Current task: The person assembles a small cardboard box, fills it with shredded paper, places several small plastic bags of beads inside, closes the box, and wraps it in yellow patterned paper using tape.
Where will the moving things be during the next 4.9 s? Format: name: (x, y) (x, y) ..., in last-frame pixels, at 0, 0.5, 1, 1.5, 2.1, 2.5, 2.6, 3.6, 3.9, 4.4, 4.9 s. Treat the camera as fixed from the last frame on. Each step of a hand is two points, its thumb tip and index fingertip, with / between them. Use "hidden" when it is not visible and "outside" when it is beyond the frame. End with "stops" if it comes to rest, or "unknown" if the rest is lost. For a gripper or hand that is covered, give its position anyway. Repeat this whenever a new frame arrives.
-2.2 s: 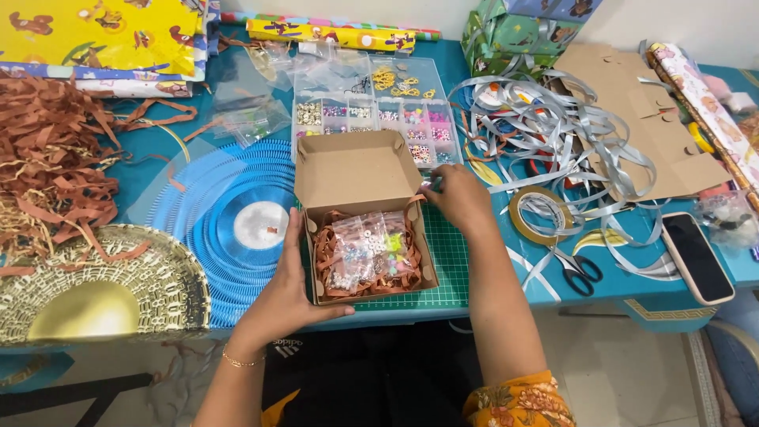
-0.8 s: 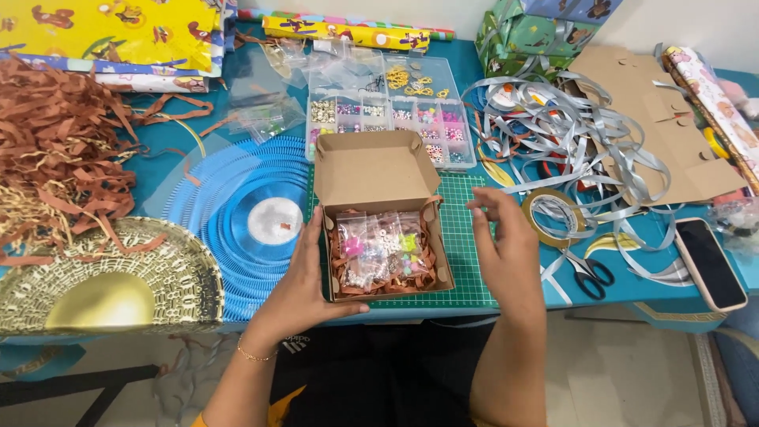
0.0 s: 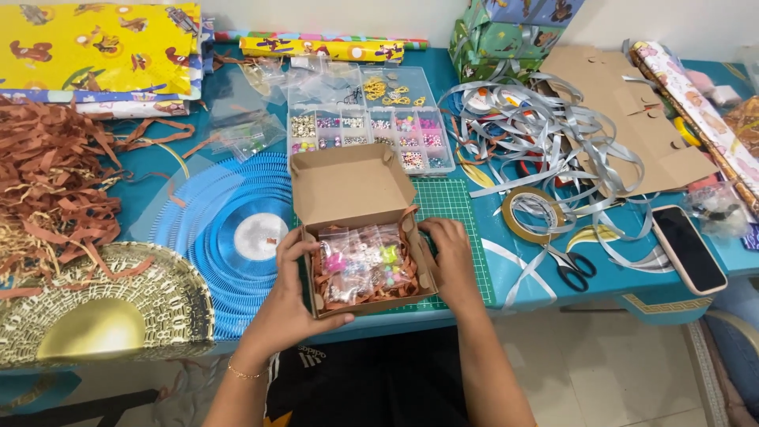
small brown cardboard box: (361, 243) (264, 248) (287, 254) (261, 247) (267, 248) (331, 240) (337, 239) (335, 241) stops
small bag of white letter beads: hidden (381, 216) (413, 221) (439, 233) (446, 251) stops
small bag of silver beads: hidden (406, 222) (406, 222) (406, 222) (406, 222) (406, 222) (406, 222) (406, 222) (406, 222) (440, 228) (349, 272)
small bag of metallic pink beads: hidden hidden hidden hidden (379, 190) (414, 222) (414, 222) (312, 285) (323, 292) stops
left hand: (352, 320)/(318, 246) (266, 334)/(209, 273) (282, 338)/(234, 279) (259, 336)/(205, 281) (271, 329)/(220, 279) (325, 322)/(287, 255) (328, 320)/(293, 248) (329, 325)/(294, 250) (331, 325)/(294, 248) (333, 335)/(301, 249) (336, 333)/(304, 248)
right hand: (416, 241)/(416, 226) (414, 238)/(411, 228) (406, 254)/(402, 232) (413, 259)/(413, 232) (369, 216)/(363, 192) (430, 216)/(419, 198) (415, 211)/(416, 197) (318, 278)/(317, 278) (417, 222)/(411, 210) (435, 219)/(437, 217) (356, 272)/(348, 256)

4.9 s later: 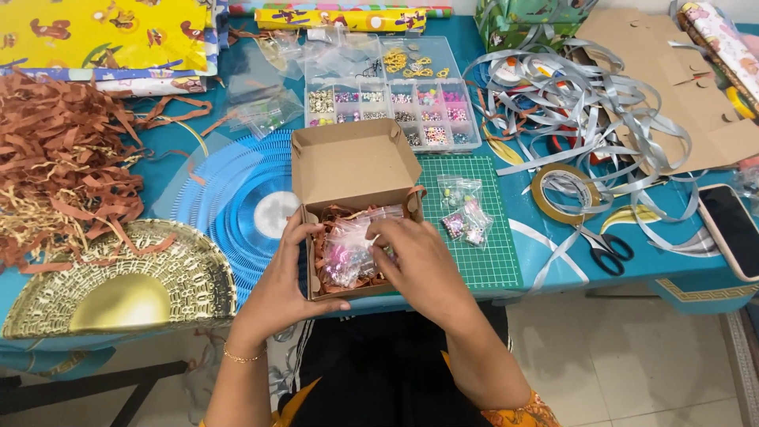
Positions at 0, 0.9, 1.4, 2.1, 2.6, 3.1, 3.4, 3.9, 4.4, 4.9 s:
small bag of purple beads: (454, 223) (453, 223) (444, 233) (390, 236) stops
small bag of pastel pink beads: (473, 211) (473, 211) (473, 211) (473, 211) (464, 193) (466, 191) (355, 232) hidden hidden hidden
small bag of green beads: (452, 190) (452, 190) (452, 190) (452, 190) (452, 190) (452, 190) (452, 190) (452, 190) (452, 190) (466, 168)
left hand: (356, 311)/(323, 225) (353, 311)/(322, 226) (352, 312)/(322, 224) (354, 312)/(324, 224) (354, 312)/(324, 224) (355, 312)/(323, 221) (355, 312)/(323, 221) (355, 310)/(308, 210) stops
right hand: (377, 250)/(369, 234) (467, 221)/(481, 212) (451, 221)/(445, 213) (408, 222)/(400, 218) (475, 199)/(486, 189) (474, 187)/(478, 188) (384, 215)/(374, 209) (337, 256)/(335, 251) (437, 181)/(429, 172) (461, 176)/(460, 164)

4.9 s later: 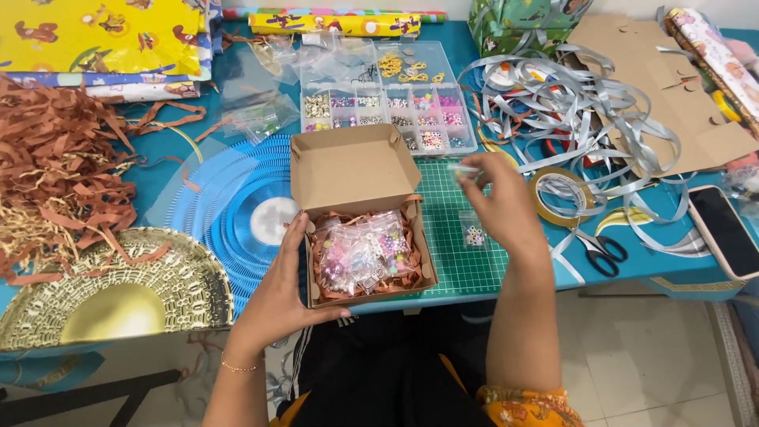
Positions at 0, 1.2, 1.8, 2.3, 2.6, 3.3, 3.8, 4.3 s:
small brown cardboard box: (363, 229) (360, 228) (360, 227) (358, 226) (359, 228) (294, 249) (400, 213) (403, 212)
small bag of white letter beads: (473, 231) (473, 231) (436, 224) (375, 248) (407, 254) stops
small bag of green beads: (465, 172) (401, 266) stops
left hand: (350, 315)/(306, 215) (347, 312)/(305, 214) (347, 312)/(304, 215) (352, 321)/(304, 215) (344, 312)/(283, 203) (312, 336)/(231, 241) (348, 220)/(321, 170) (357, 167)/(338, 145)
right hand: (458, 179)/(457, 167) (489, 228)/(498, 220) (424, 244)/(420, 204) (388, 255)/(383, 254) (429, 244)/(431, 213) (336, 306)/(357, 241) (475, 193)/(479, 176) (467, 192)/(464, 161)

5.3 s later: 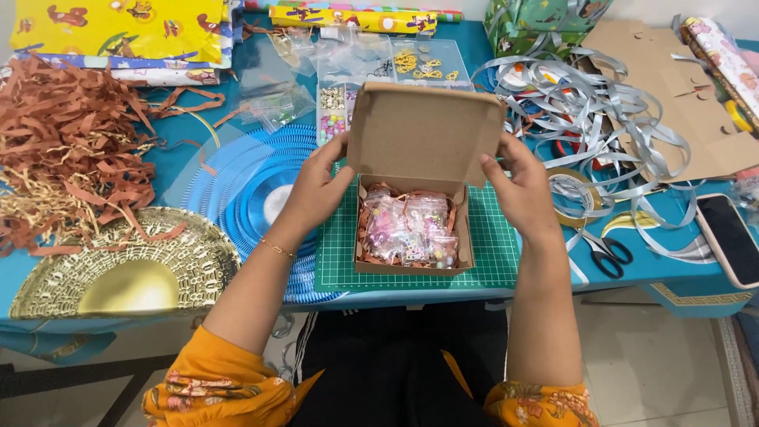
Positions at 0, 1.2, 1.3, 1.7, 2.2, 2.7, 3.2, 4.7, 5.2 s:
small brown cardboard box: (414, 204) (414, 225) (415, 225) (412, 226) (460, 185) (460, 182) (463, 175) stops
yellow patterned wrapping paper sheet: (119, 28) (119, 28) (119, 28) (119, 28) (119, 28) (119, 28) (119, 28) outside (197, 44)
left hand: (349, 172)/(360, 132) (366, 276)/(351, 248) (368, 274)/(355, 249) (375, 280)/(358, 250) (411, 225)/(410, 204) (456, 253)/(459, 201) (462, 255)/(463, 204) outside unknown
right hand: (479, 157)/(483, 125) (452, 279)/(486, 246) (452, 277)/(485, 246) (445, 285)/(470, 252) (499, 230)/(515, 207) (491, 234)/(490, 203) (486, 238)/(484, 203) (374, 299)/(367, 298) (385, 287)/(378, 272)

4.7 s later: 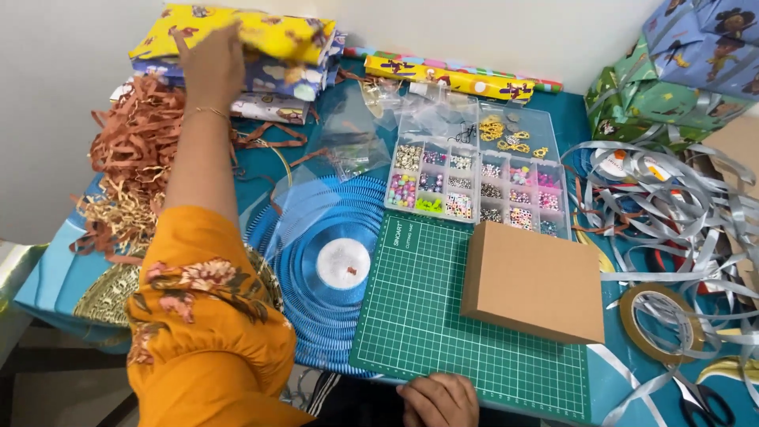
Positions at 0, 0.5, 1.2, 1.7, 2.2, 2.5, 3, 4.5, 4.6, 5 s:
small brown cardboard box: (534, 285) (534, 285) (548, 285) (581, 310) (512, 345) (491, 354) (467, 344) (476, 356) (471, 366) (457, 347)
yellow patterned wrapping paper sheet: (237, 36) (291, 112) (399, 263) (380, 339) (434, 363) (440, 361) (433, 388) (456, 404) (450, 406) (441, 411)
right hand: (407, 392)/(400, 388) (425, 406)/(420, 388) (535, 329)/(573, 283) (590, 354)/(631, 329) (542, 388)/(572, 351) (505, 408)/(537, 344) (517, 385)/(514, 330) (484, 272)/(481, 253) (474, 274)/(462, 265) (473, 275)/(467, 266)

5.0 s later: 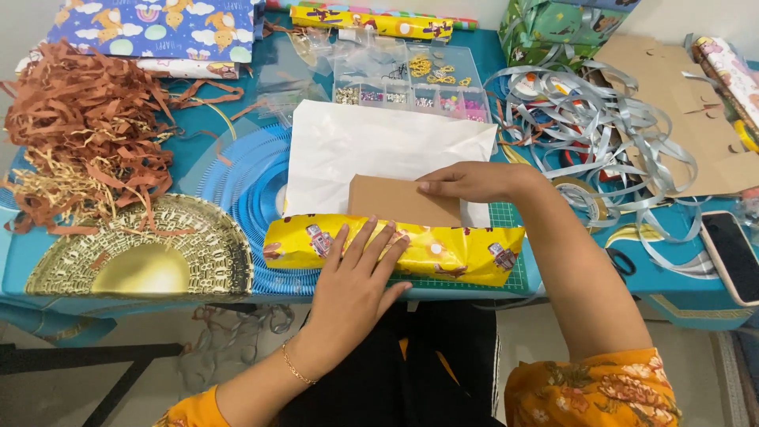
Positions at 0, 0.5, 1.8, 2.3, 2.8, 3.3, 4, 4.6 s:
yellow patterned wrapping paper sheet: (394, 234) (393, 231) (384, 229) (393, 222) (394, 222) (394, 223) (394, 212) (393, 211)
left hand: (411, 284)/(404, 238) (409, 281)/(407, 237) (313, 160)/(318, 90) (265, 168)/(272, 163) (394, 237)/(389, 213) (391, 229)/(387, 196) (390, 211)/(378, 201) (369, 211)/(367, 196)
right hand: (420, 185)/(416, 188) (428, 143)/(426, 136) (425, 232)/(427, 187) (417, 233)/(414, 203) (424, 234)/(419, 214) (434, 233)/(434, 205) (431, 228)/(425, 209) (439, 235)/(439, 220)

